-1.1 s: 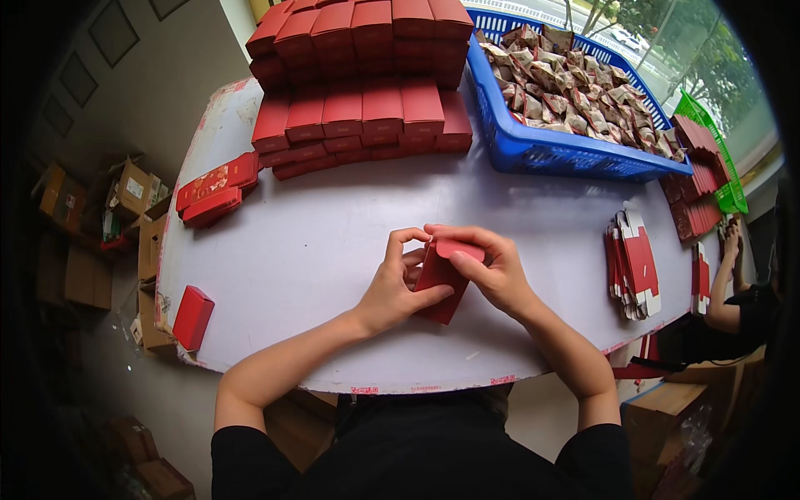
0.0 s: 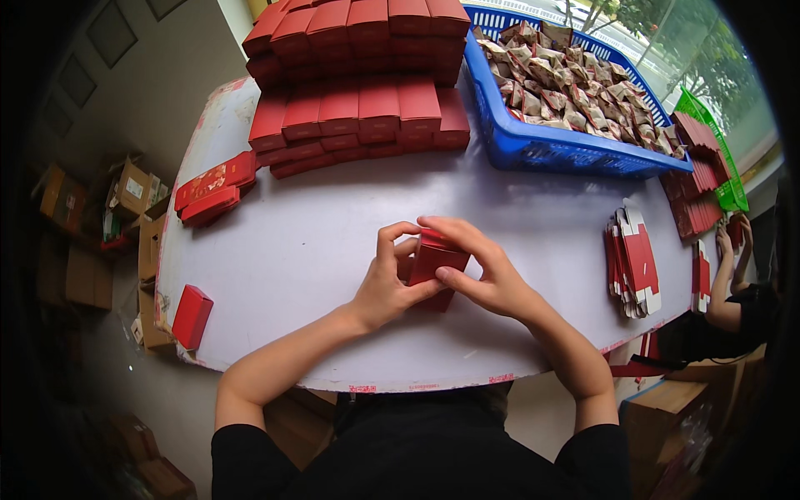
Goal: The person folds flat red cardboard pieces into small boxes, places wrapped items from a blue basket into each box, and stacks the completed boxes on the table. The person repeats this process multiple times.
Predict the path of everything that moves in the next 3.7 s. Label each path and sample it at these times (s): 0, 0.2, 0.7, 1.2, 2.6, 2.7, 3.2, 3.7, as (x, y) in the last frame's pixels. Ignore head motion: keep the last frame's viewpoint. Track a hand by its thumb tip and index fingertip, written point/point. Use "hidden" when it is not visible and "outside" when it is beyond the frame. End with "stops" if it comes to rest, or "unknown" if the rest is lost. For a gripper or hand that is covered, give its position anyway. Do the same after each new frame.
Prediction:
small red cardboard box: (436, 269) (430, 265) (431, 270) (452, 194) (458, 99) stops
left hand: (443, 284)/(418, 229) (438, 281)/(416, 228) (439, 283)/(423, 239) (421, 244)/(396, 193) (435, 260)/(434, 221) (431, 260)/(433, 223) unknown
right hand: (441, 272)/(426, 223) (452, 259)/(452, 219) (449, 262)/(450, 236) (481, 200)/(485, 187) (456, 155)/(461, 133) (464, 197)/(461, 176) (626, 266)/(656, 245) (626, 269)/(659, 235)

